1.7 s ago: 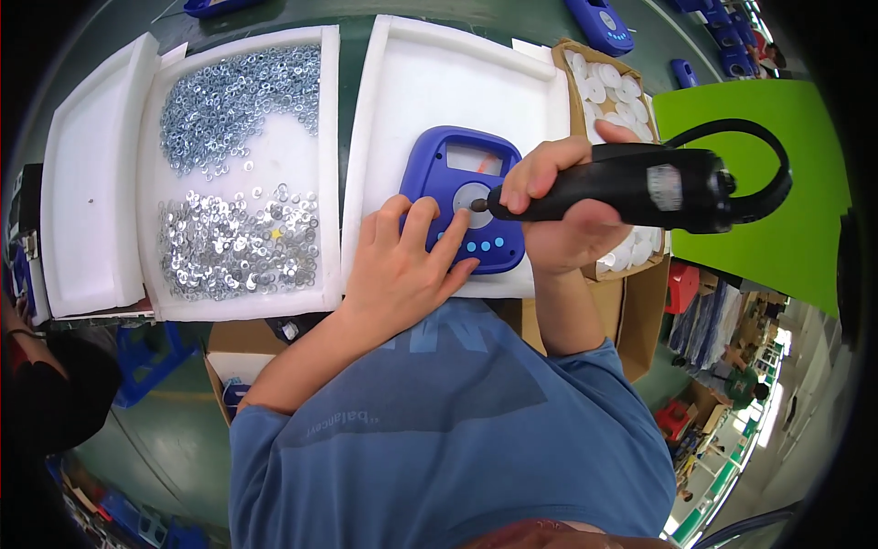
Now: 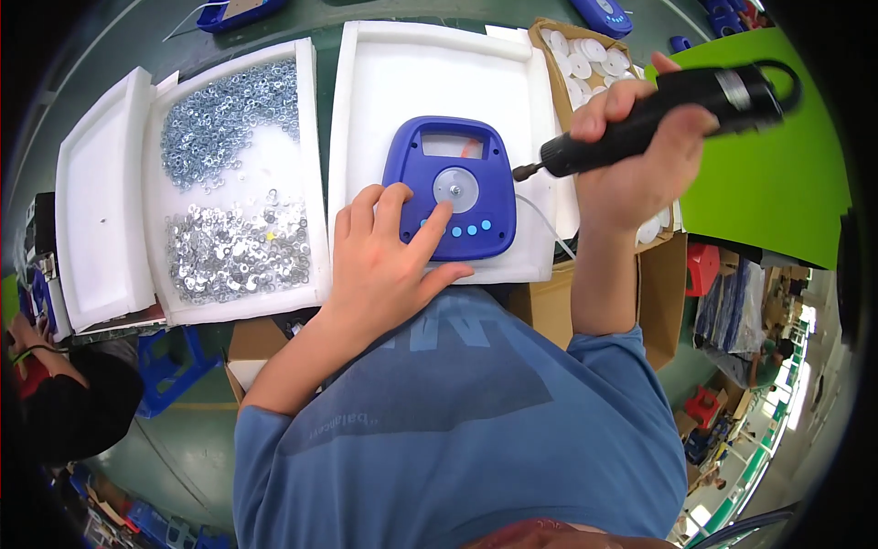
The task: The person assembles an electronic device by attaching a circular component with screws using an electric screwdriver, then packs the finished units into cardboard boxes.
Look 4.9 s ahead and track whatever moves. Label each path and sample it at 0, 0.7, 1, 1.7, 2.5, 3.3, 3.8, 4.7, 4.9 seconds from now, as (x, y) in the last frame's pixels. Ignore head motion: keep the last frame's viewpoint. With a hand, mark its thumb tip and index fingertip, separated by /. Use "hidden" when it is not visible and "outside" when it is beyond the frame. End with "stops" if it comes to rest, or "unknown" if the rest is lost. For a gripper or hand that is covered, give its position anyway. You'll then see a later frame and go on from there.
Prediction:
black electric screwdriver: (652, 121) (521, 168) (519, 161) (537, 172) (523, 160) (556, 181) (567, 75) (522, 85) (522, 85)
blue plastic device housing: (451, 188) (440, 185) (442, 186) (442, 186) (442, 185) (442, 186) (447, 189) (473, 176) (475, 168)
left hand: (450, 273)/(442, 213) (469, 266)/(451, 207) (471, 269)/(454, 211) (469, 273)/(455, 213) (469, 273)/(455, 213) (469, 271)/(455, 213) (433, 275)/(444, 216) (433, 240)/(449, 202) (428, 211)/(450, 181)
right hand: (704, 114)/(643, 53) (534, 196)/(539, 92) (569, 196)/(533, 83) (680, 272)/(526, 102) (648, 255)/(521, 106) (686, 275)/(574, 81) (548, 60)/(560, 61) (504, 226)/(497, 197) (506, 223)/(513, 183)

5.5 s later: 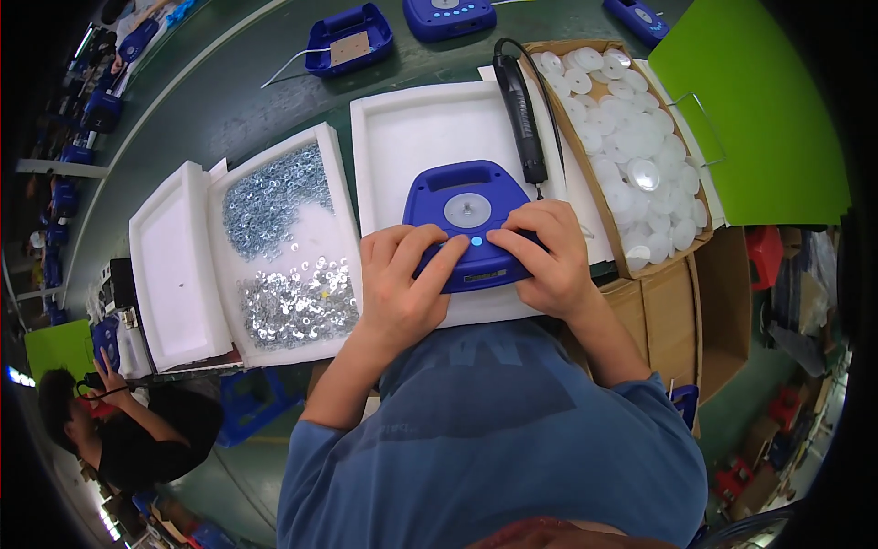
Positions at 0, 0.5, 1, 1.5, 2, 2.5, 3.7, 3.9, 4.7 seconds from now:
blue plastic device housing: (468, 224) (484, 244) (494, 236) (369, 1) (252, 89) stops
blue plastic device housing: (348, 41) (348, 41) (348, 41) (348, 41) (381, 34) (358, 0) (442, 234) (453, 234) hidden
translucent white plastic disc: hidden hidden hidden hidden hidden hidden (547, 179) (528, 197) (456, 238)
left hand: (432, 275)/(461, 239) (433, 253)/(446, 210) (469, 254)/(477, 202) (386, 43)/(368, 29) (348, 32)/(336, 19) (340, 6)/(326, 3) (415, 255)/(383, 221) (447, 303)/(408, 238) unknown
right hand: (520, 258)/(499, 233) (506, 243)/(498, 209) (526, 222)/(523, 194) (583, 190)/(613, 145) (594, 219)/(609, 198) (626, 117)/(629, 109) (553, 177)/(550, 156) (535, 185)/(535, 174) (471, 222)/(475, 220)

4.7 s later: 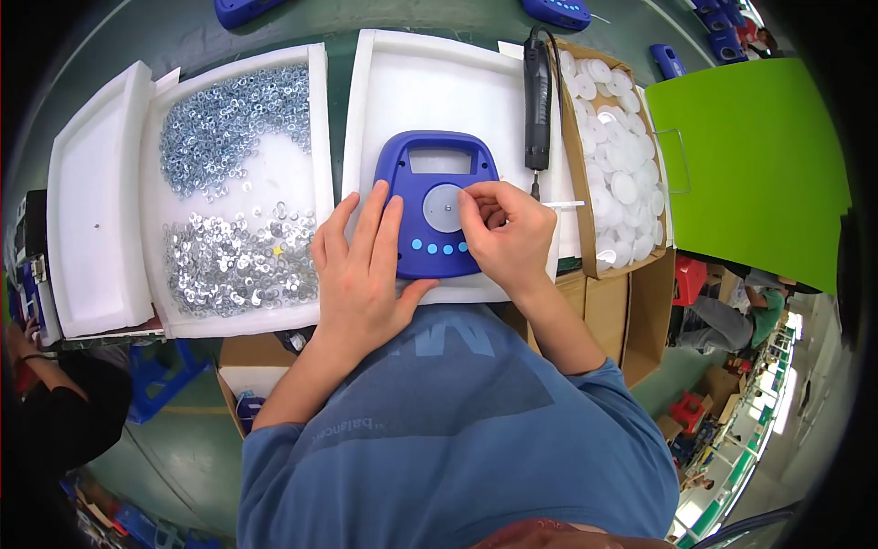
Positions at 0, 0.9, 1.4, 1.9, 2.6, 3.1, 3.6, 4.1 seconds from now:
blue plastic device housing: hidden (437, 204) (433, 201) (430, 216) (405, 231) (408, 237) (424, 212) (436, 206)
small metal nut: hidden hidden hidden hidden hidden (245, 175) (398, 152) (446, 208)
right hand: (465, 194)/(470, 192) (485, 212)/(454, 196) (485, 210)/(450, 195) (320, 125)/(307, 122) (271, 138)/(266, 138) (264, 168)/(260, 167) (415, 145)/(414, 141) (472, 224)/(463, 212)

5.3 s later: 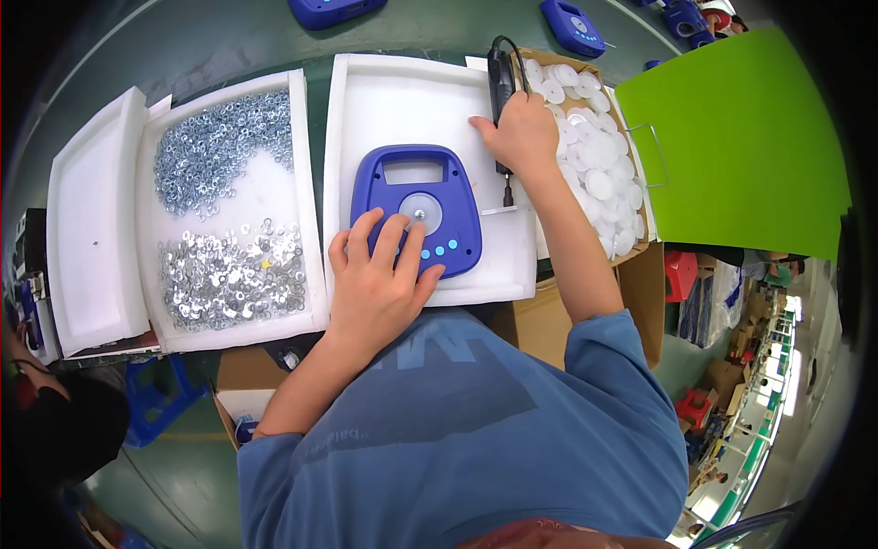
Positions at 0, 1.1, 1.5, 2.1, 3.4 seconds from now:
black electric screwdriver: (502, 110) (484, 177) (490, 189) (538, 91) (507, 100)
blue plastic device housing: (416, 211) (413, 210) (414, 211) (413, 209) (483, 166)
left hand: (429, 270)/(418, 233) (438, 269)/(420, 232) (439, 271)/(424, 229) (429, 281)/(415, 233) (435, 192)/(442, 172)
right hand: (481, 115)/(517, 110) (493, 218)/(478, 117) (491, 228)/(475, 117) (517, 67)/(531, 80) (516, 149)/(511, 125)

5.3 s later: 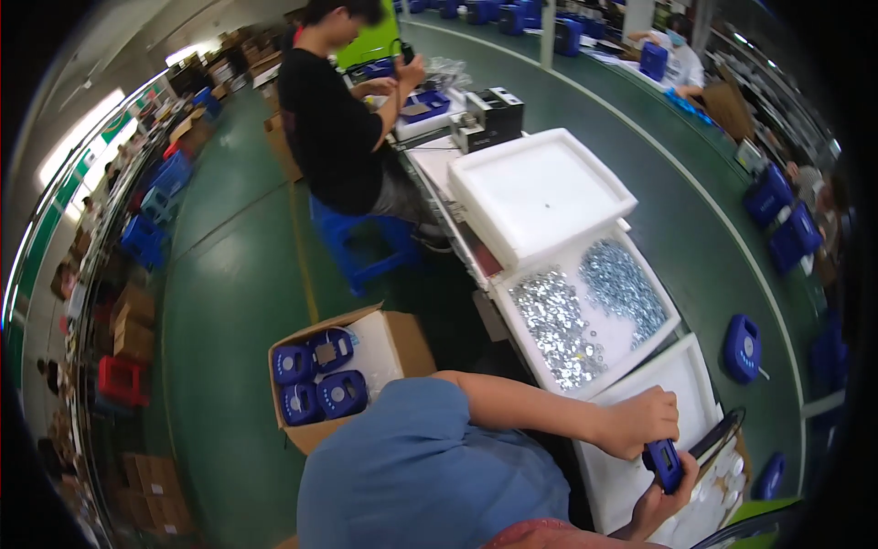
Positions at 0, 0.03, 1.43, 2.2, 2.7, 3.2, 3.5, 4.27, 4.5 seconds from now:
blue plastic device housing: (663, 461) (662, 460) (741, 304) (692, 241) (723, 312) stops
left hand: (645, 445)/(665, 442) (643, 445)/(664, 442) (723, 274)/(734, 267) (699, 240)/(705, 227) (732, 366)/(741, 353) (611, 527)/(617, 533) (553, 537)/(560, 542) (538, 454)/(538, 451) (544, 418)/(548, 418)
right hand: (661, 476)/(679, 456) (661, 475)/(678, 455) (604, 505)/(627, 515) outside (521, 521)/(519, 523) outside outside outside outside

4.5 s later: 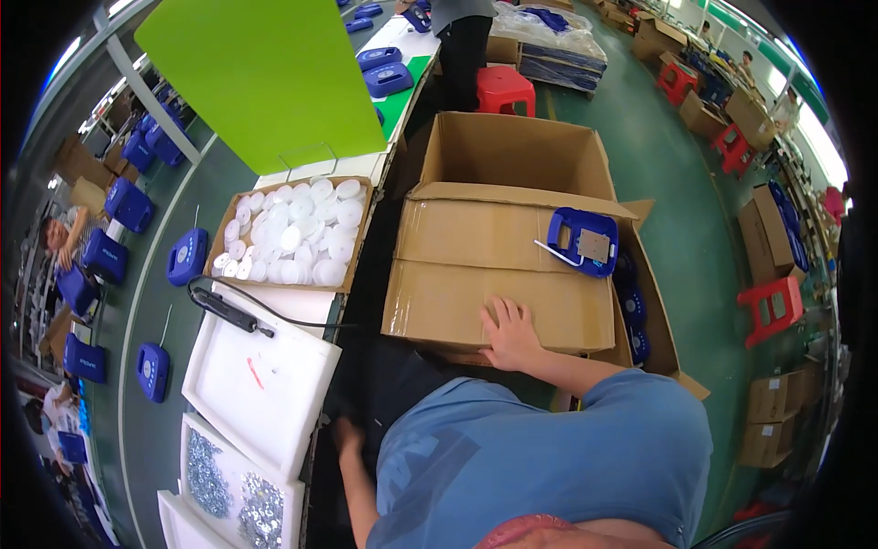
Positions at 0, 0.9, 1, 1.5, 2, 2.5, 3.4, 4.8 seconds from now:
blue plastic device housing: (631, 306) (631, 306) (631, 306) (631, 306) (631, 306) (631, 306) (619, 304) (606, 311)
left hand: (352, 427)/(352, 420) (392, 482)/(396, 481) (394, 483)/(399, 481) (443, 436)/(442, 435) (446, 421)/(434, 421) (448, 427)/(438, 429) (422, 457)/(409, 447) (449, 442)/(434, 440)
right hand: (484, 352)/(483, 310) (529, 343)/(517, 295) (527, 346)/(512, 296) (484, 341)/(477, 298) (501, 353)/(515, 332) (578, 398)/(584, 397) (602, 318)/(608, 311) (599, 370)/(603, 354)

